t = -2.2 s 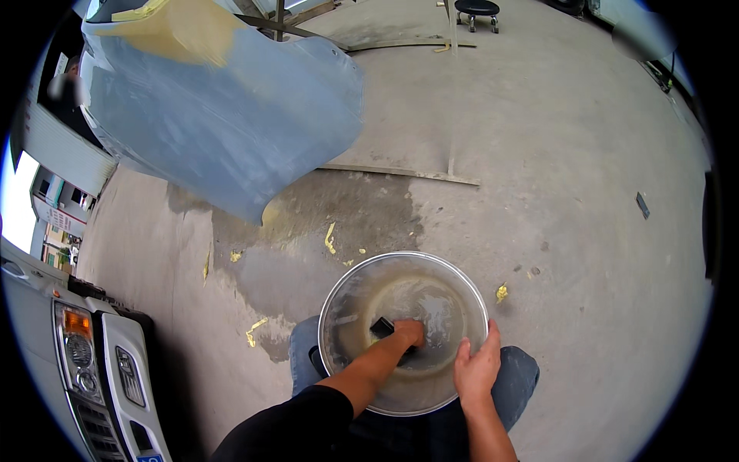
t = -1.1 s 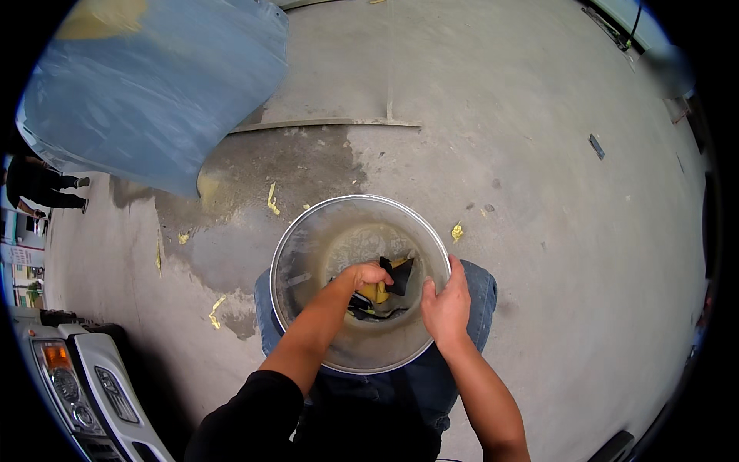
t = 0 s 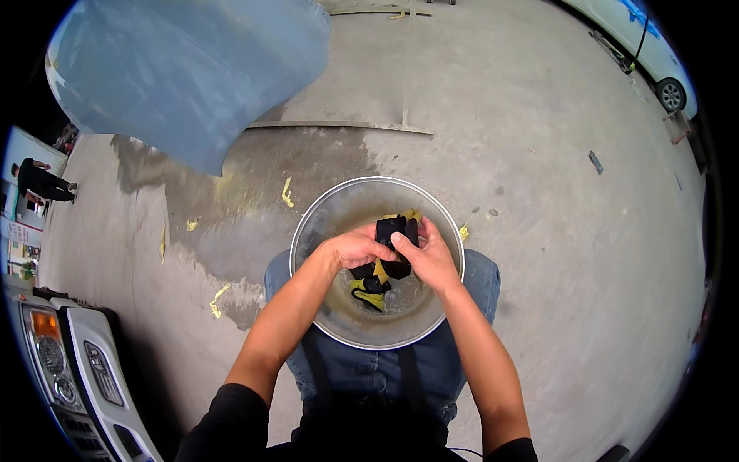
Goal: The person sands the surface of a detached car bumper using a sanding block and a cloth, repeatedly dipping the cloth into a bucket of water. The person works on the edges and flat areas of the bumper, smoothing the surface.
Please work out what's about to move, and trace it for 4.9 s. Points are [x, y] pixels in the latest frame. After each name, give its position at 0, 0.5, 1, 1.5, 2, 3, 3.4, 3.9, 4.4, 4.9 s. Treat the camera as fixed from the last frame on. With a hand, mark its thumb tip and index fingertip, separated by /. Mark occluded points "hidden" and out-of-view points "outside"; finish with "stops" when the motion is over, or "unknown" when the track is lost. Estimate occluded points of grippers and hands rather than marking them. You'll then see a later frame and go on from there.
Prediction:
dark gray and yellow cloth: [369, 295] [369, 295] [369, 295] [369, 295] [381, 265] [379, 300] [403, 292] [78, 156] hidden hidden
folded black and yellow sandpaper: [398, 229] [430, 225] [426, 235] [410, 251] [441, 253] [430, 252] [453, 279] [129, 124] hidden hidden
black and yellow sandpaper sheet: [389, 264] [395, 256] [369, 252] [369, 252] [369, 252] [369, 252] [369, 252] [369, 252] hidden hidden
left hand: [392, 257]/[410, 231] [402, 235]/[410, 224] [393, 208]/[386, 198] [400, 239]/[411, 232] [379, 303]/[374, 283] [386, 298]/[390, 288] [370, 274]/[391, 251] [80, 121]/[104, 120] unknown
right hand: [395, 235]/[417, 219] [425, 224]/[417, 219] [427, 231]/[415, 225] [407, 254]/[396, 236] [445, 253]/[440, 242] [441, 255]/[436, 253] [433, 279]/[420, 274] [111, 128]/[130, 152] unknown

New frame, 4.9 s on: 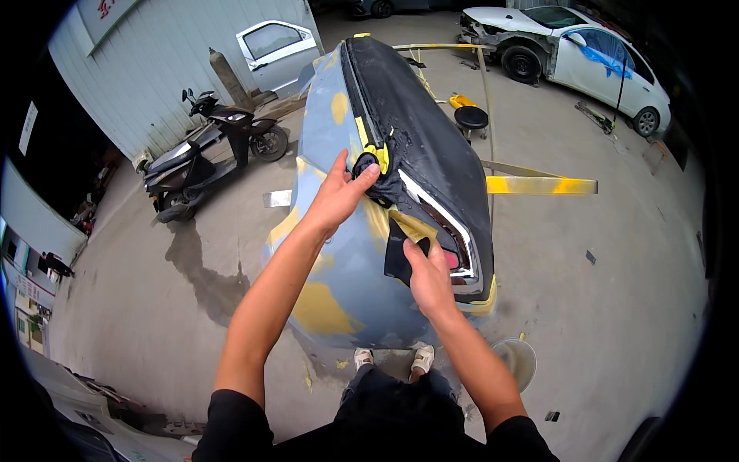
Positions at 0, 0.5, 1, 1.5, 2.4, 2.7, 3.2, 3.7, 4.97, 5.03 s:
dark gray and yellow cloth: [374, 171] [366, 171] [388, 137] [383, 137] [380, 137] [379, 137] [379, 137] [377, 140] [360, 130] [359, 130]
folded black and yellow sandpaper: [406, 246] [311, 195] [330, 182] [324, 178] [317, 140] [323, 131] [338, 152] [339, 149] [330, 137] [329, 137]
left hand: [371, 167]/[346, 159] [313, 189]/[315, 172] [346, 207]/[369, 193] [338, 199]/[365, 184] [328, 168]/[356, 159] [329, 163]/[353, 157] [335, 173]/[361, 163] [329, 171]/[358, 170] stops
right hand: [405, 241]/[399, 226] [354, 200]/[364, 161] [390, 127]/[398, 127] [382, 132]/[393, 127] [377, 135]/[389, 127] [376, 136]/[388, 127] [377, 136]/[388, 128] [371, 141]/[382, 128] [360, 120]/[369, 119] [362, 119]/[370, 117]

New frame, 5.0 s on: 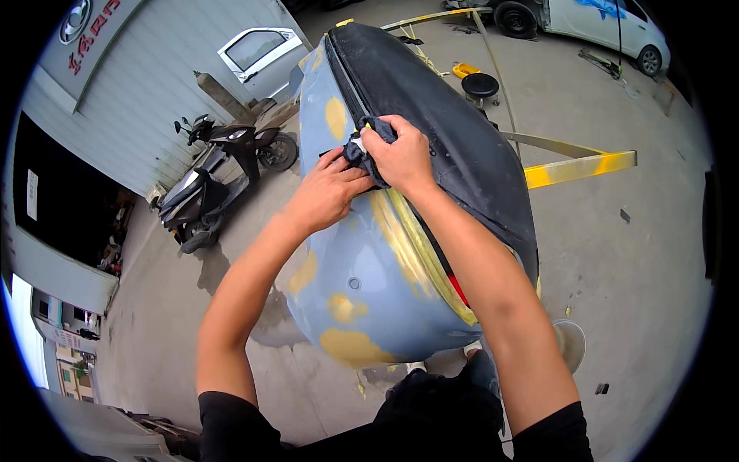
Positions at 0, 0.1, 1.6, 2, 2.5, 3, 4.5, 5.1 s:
folded black and yellow sandpaper: [336, 158] [334, 157] [355, 187] [349, 184] [349, 225] [363, 192] hidden [348, 169]
left hand: [349, 209]/[380, 200] [347, 203]/[378, 193] [359, 224]/[392, 214] [353, 229]/[387, 214] [351, 232]/[339, 191] [355, 195]/[364, 188] [360, 200]/[384, 196] [357, 194]/[381, 186]

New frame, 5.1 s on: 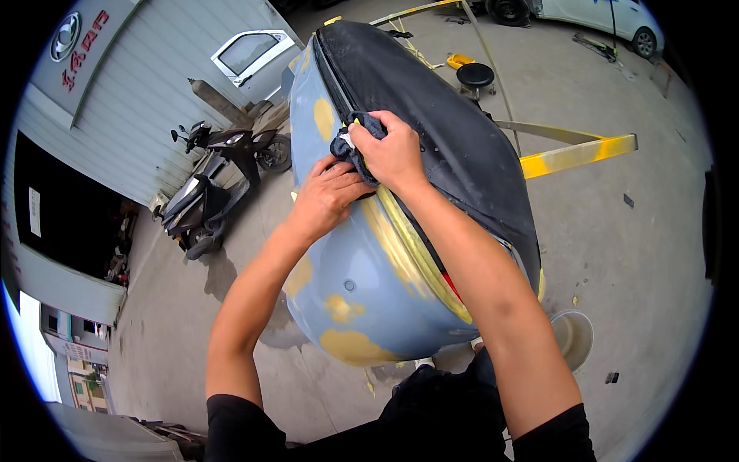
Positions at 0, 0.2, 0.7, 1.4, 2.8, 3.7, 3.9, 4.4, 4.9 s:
dark gray and yellow cloth: [357, 141] [353, 143] [348, 181] [354, 267] [364, 165] [391, 147] [393, 153] [399, 148] [403, 142]
folded black and yellow sandpaper: [337, 169] [327, 182] [304, 213] [374, 239] [402, 247] [382, 236] [372, 219] [386, 238] [370, 189]
left hand: [347, 193]/[371, 184] [352, 199]/[374, 193] [310, 210]/[309, 194] [323, 239]/[338, 204] [353, 183]/[363, 165] [380, 167]/[398, 143] [381, 167]/[399, 147] [385, 163]/[401, 151] [391, 157]/[410, 148]
right hand: [355, 126]/[368, 121] [355, 127]/[365, 121] [341, 183]/[343, 156] [365, 226]/[362, 216] [403, 254]/[406, 225] [385, 236]/[390, 208] [379, 226]/[384, 194] [391, 243]/[397, 208] [373, 198]/[377, 170]

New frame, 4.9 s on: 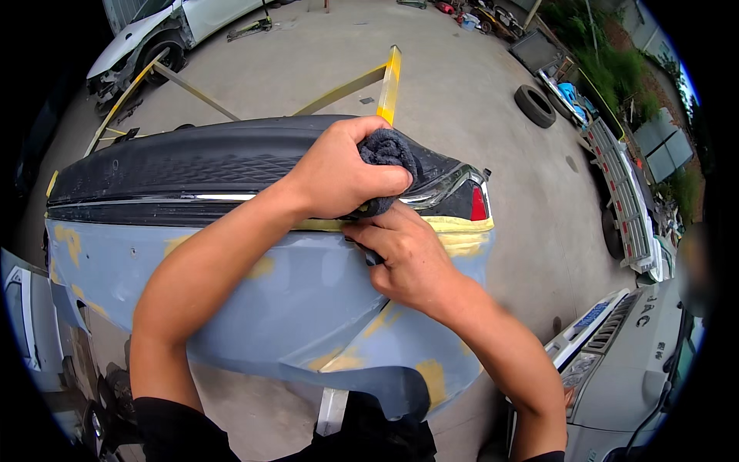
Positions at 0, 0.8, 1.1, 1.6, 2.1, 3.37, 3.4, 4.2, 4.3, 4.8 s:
dark gray and yellow cloth: [387, 159] [374, 159] [345, 224] [307, 228] [302, 231] [299, 229] [297, 229] [456, 185] [461, 182] [349, 256]
folded black and yellow sandpaper: [369, 253] [443, 246] [484, 233] [458, 219] [442, 238] [501, 222] [501, 223] [480, 237] [465, 240] [420, 235]
left hand: [405, 179]/[393, 161] [392, 179]/[379, 157] [360, 226]/[344, 199] [331, 228]/[286, 199] [324, 217]/[278, 210] [318, 216]/[272, 212] [316, 217]/[272, 213] [466, 185]/[455, 175] [468, 184]/[456, 174] [354, 260]/[326, 251]
right hand: [379, 256]/[351, 231] [449, 252]/[423, 232] [473, 233]/[463, 226] [457, 226]/[452, 215] [434, 236]/[431, 231] [491, 226]/[490, 219] [489, 225]/[488, 218] [474, 240]/[468, 229] [466, 241]/[457, 230] [429, 233]/[423, 227]

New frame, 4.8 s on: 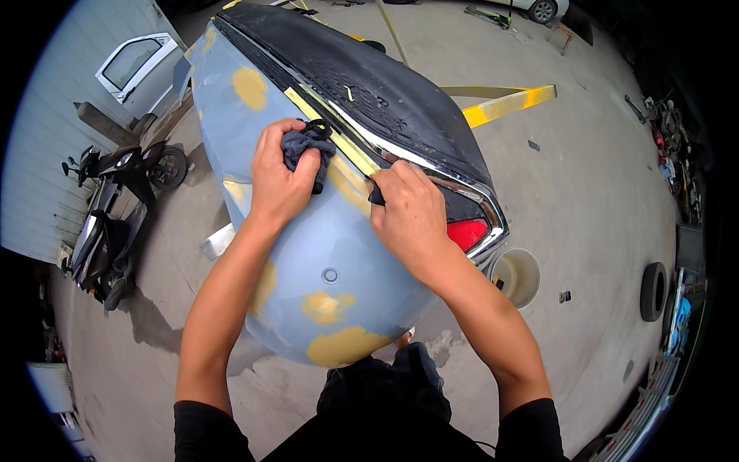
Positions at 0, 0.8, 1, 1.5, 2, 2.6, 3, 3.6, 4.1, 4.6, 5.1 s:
dark gray and yellow cloth: [307, 148] [307, 152] [306, 150] [305, 151] [306, 151] [303, 152] [307, 150] [305, 151] [303, 148] [439, 269] [367, 141]
folded black and yellow sandpaper: [376, 193] [442, 268] [431, 249] [422, 241] [407, 235] [413, 187] [404, 229] [405, 223] [478, 287] [494, 286] [449, 283]
left hand: [307, 152]/[296, 130] [306, 154]/[296, 130] [303, 154]/[296, 129] [305, 159]/[295, 132] [307, 161]/[297, 134] [301, 157]/[293, 131] [307, 158]/[297, 133] [303, 156]/[296, 131] [303, 158]/[297, 120] [421, 269]/[437, 256] [396, 226]/[379, 175]
right hand: [389, 204]/[381, 187] [440, 262]/[434, 247] [427, 247]/[425, 231] [419, 233]/[419, 222] [409, 236]/[404, 216] [402, 185]/[406, 173] [402, 220]/[401, 209] [403, 220]/[400, 209] [475, 288]/[473, 272] [485, 281]/[488, 268] [441, 281]/[448, 270]

